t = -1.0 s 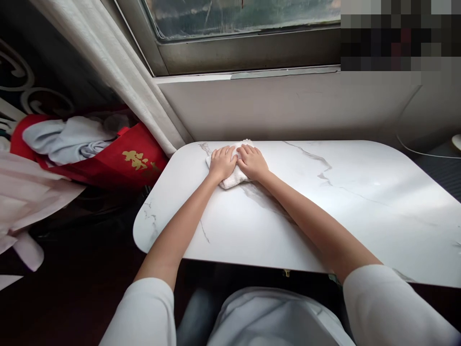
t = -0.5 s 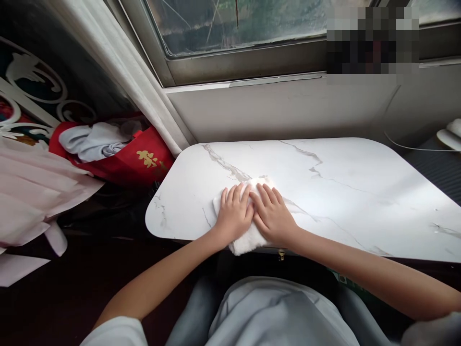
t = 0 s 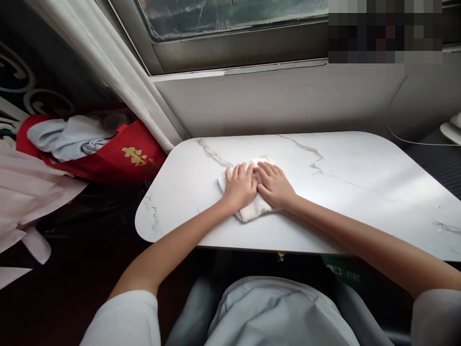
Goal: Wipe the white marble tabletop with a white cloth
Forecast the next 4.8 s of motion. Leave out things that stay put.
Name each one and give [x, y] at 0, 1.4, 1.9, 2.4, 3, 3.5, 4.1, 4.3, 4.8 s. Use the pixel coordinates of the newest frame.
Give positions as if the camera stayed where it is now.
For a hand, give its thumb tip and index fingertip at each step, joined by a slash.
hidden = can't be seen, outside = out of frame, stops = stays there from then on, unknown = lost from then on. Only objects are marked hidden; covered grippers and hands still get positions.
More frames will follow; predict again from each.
white folded cloth: [250, 190] [254, 153] [275, 222] [285, 212] [277, 153] [273, 145] [285, 165] [294, 188] [332, 232]
left hand: [253, 176]/[253, 165] [257, 143]/[257, 137] [281, 209]/[280, 190] [293, 197]/[291, 180] [280, 143]/[281, 138] [278, 132]/[278, 130] [289, 154]/[289, 146] [302, 177]/[300, 165] [338, 222]/[336, 199]
right hand: [257, 182]/[253, 171] [262, 146]/[259, 141] [285, 216]/[279, 195] [296, 203]/[289, 185] [283, 145]/[277, 139] [281, 133]/[277, 131] [295, 159]/[291, 149] [308, 183]/[302, 169] [344, 219]/[327, 200]

